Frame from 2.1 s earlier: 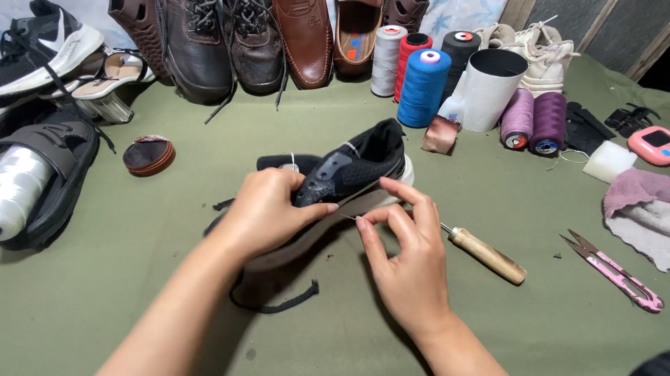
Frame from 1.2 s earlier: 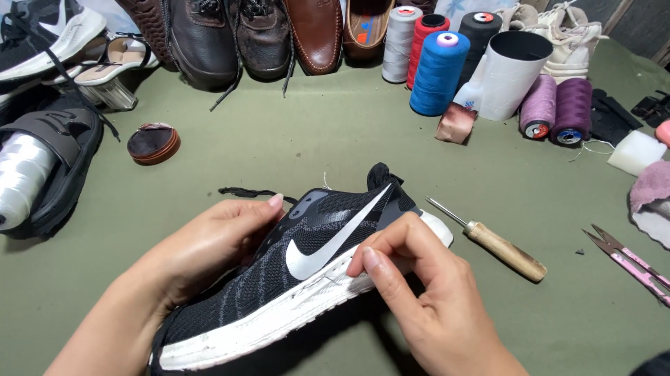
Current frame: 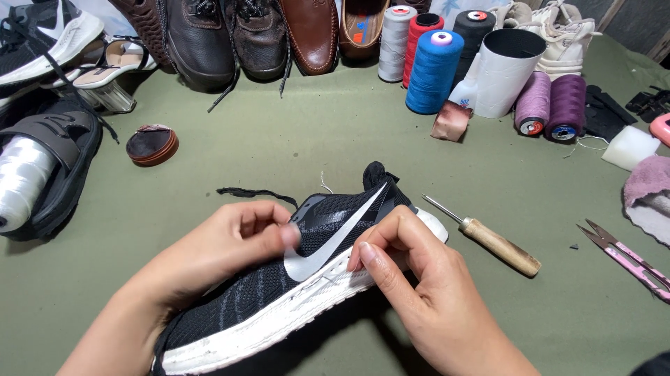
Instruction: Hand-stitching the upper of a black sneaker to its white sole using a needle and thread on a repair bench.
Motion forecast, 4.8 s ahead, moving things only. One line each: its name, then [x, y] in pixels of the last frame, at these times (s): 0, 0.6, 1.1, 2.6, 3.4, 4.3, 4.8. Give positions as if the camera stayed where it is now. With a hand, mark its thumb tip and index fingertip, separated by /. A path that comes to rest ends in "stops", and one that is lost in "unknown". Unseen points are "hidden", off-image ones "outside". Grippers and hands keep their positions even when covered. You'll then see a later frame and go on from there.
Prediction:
black sneaker with white sole: [298, 269] [308, 180] [308, 175] [305, 175] [305, 171] [324, 196] [324, 198]
wooden-handled stitching awl: [490, 241] [490, 241] [490, 241] [501, 246] [455, 226] [373, 282] [372, 280]
white stitching thread: [341, 272] [367, 212] [363, 209] [374, 202] [374, 202] [374, 202] [336, 225]
left hand: [299, 235]/[294, 243] [312, 203]/[308, 186] [318, 203]/[299, 174] [313, 176]/[286, 202] [316, 177]/[296, 195] [326, 193]/[286, 210] [326, 195]/[287, 211]
right hand: [367, 247]/[359, 267] [379, 211]/[384, 226] [383, 214]/[386, 217] [441, 216]/[450, 205] [425, 216]/[417, 195] [360, 273]/[347, 234] [359, 270]/[346, 232]

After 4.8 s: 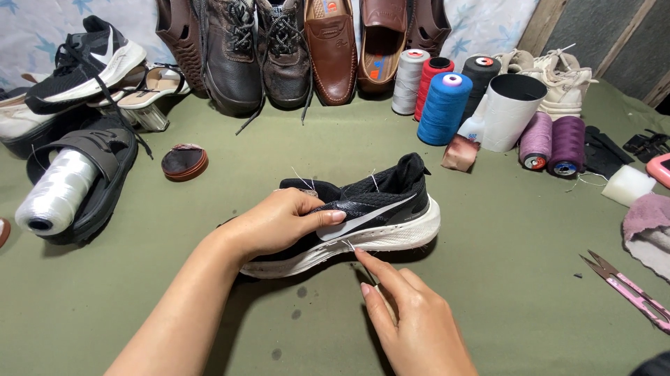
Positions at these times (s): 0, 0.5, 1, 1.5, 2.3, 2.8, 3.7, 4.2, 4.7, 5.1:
black sneaker with white sole: [339, 219] [336, 214] [334, 211] [333, 211] [334, 206] [329, 209] [303, 231] [299, 242] stops
wooden-handled stitching awl: [385, 296] [379, 276] [383, 276] [385, 284] [380, 264] [382, 267] hidden hidden hidden hidden
left hand: [341, 216]/[305, 229] [352, 227]/[320, 237] [349, 226]/[313, 237] [349, 226]/[315, 239] [342, 236]/[321, 237] [306, 249]/[322, 238] [275, 275]/[282, 265] [276, 278]/[280, 277] [276, 266]/[282, 261] [279, 261]/[280, 271]
right hand: [369, 288]/[358, 252] [367, 270]/[358, 242] [365, 251]/[353, 236] [365, 243]/[352, 236] [357, 260]/[396, 192] [373, 268]/[374, 236] [372, 284]/[335, 276] [355, 294]/[321, 302] [348, 303]/[317, 300] [340, 303]/[318, 300]

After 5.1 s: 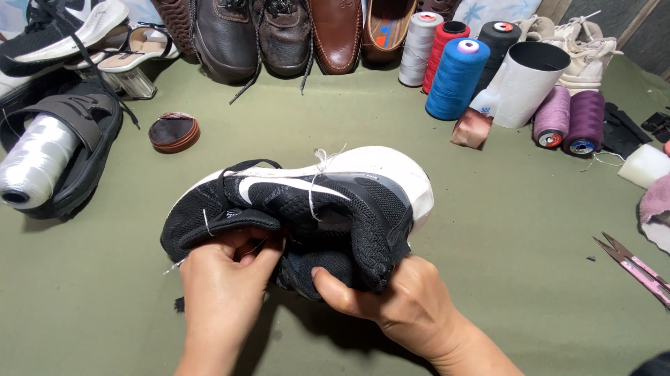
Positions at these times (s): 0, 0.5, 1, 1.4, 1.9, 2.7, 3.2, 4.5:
black sneaker with white sole: [299, 219] [301, 217] [300, 217] [300, 212] [322, 193] [340, 181] [345, 178] [346, 175]
wooden-handled stitching awl: hidden hidden hidden hidden hidden [373, 238] [385, 241] [387, 233]
left hand: [278, 241]/[279, 252] [285, 237]/[291, 244] [284, 240]/[299, 241] [272, 236]/[290, 238] [338, 238]/[313, 214] [341, 210]/[326, 196] [346, 203]/[332, 190] [362, 200]/[342, 190]
right hand: [342, 285]/[320, 283] [357, 284]/[323, 278] [361, 278]/[323, 275] [370, 273]/[328, 263] [362, 242]/[365, 199] [366, 244]/[391, 179] [389, 265]/[372, 191] [392, 236]/[371, 230]

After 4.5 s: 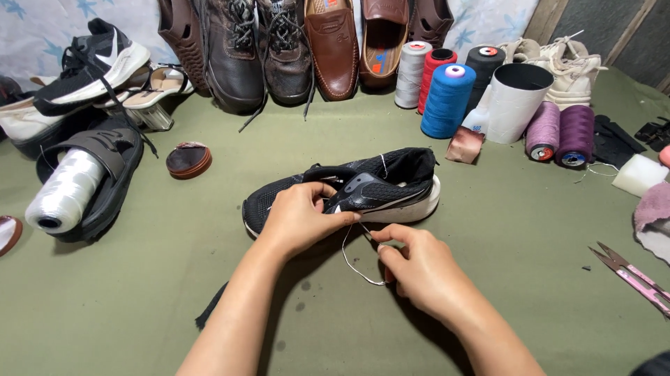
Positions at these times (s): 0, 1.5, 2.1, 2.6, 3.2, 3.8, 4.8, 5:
wooden-handled stitching awl: [383, 249] [390, 254] [387, 237] [386, 238] [377, 239] [380, 235] [383, 228] [382, 228]
left hand: [358, 218]/[340, 208] [338, 227]/[331, 204] [347, 207]/[335, 209] [346, 209]/[332, 206] [347, 214]/[335, 201] [345, 211]/[335, 202] stops
right hand: [387, 251]/[369, 246] [386, 257]/[369, 254] [383, 249]/[375, 237] [386, 251]/[374, 235] [392, 254]/[377, 242] [391, 250]/[379, 239] [394, 253]/[383, 231] [397, 244]/[387, 231]

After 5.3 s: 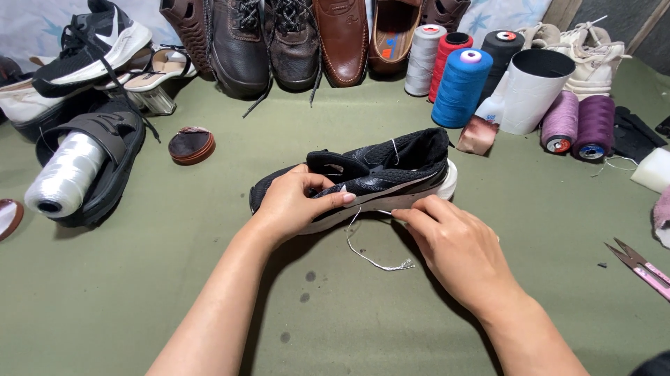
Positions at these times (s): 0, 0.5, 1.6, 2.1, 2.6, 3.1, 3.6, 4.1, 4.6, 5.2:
wooden-handled stitching awl: [394, 214] [396, 216] [399, 215] [392, 216] [395, 216] [391, 217] [386, 221] [378, 220] [383, 213] [388, 215]
right hand: [409, 229]/[398, 216] [420, 229]/[402, 217] [419, 226]/[406, 218] [410, 228]/[397, 226] [412, 229]/[401, 225] [408, 232]/[395, 225] [403, 229]/[390, 224] [387, 235]/[377, 226] [392, 230]/[380, 218] [399, 231]/[387, 217]

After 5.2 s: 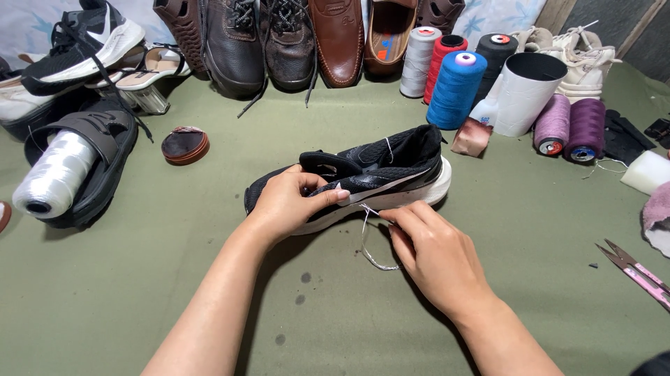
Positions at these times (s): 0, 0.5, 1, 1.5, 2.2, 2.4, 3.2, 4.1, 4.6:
black sneaker with white sole: [349, 181] [348, 180] [349, 180] [350, 180] [351, 182] [357, 174] [366, 179] [363, 174] [370, 175]
wooden-handled stitching awl: [383, 216] [387, 217] [405, 217] [534, 231] [514, 237] stops
white stitching thread: [364, 247] [367, 246] [379, 233] [394, 214] [394, 214] [394, 214] hidden hidden hidden
left hand: [347, 194]/[330, 202] [347, 193]/[329, 202] [347, 193]/[331, 202] [349, 193]/[322, 207] [341, 218]/[333, 196] [345, 206]/[335, 183] [348, 185]/[353, 201] [356, 176]/[352, 180] [338, 190]/[359, 183]
right hand: [394, 232]/[382, 218] [397, 232]/[386, 221] [413, 232]/[404, 221] [535, 237]/[525, 224] [407, 236]/[405, 220] [376, 219]/[383, 207] [377, 209]/[375, 213] [392, 190]/[407, 176] [383, 201]/[399, 159]

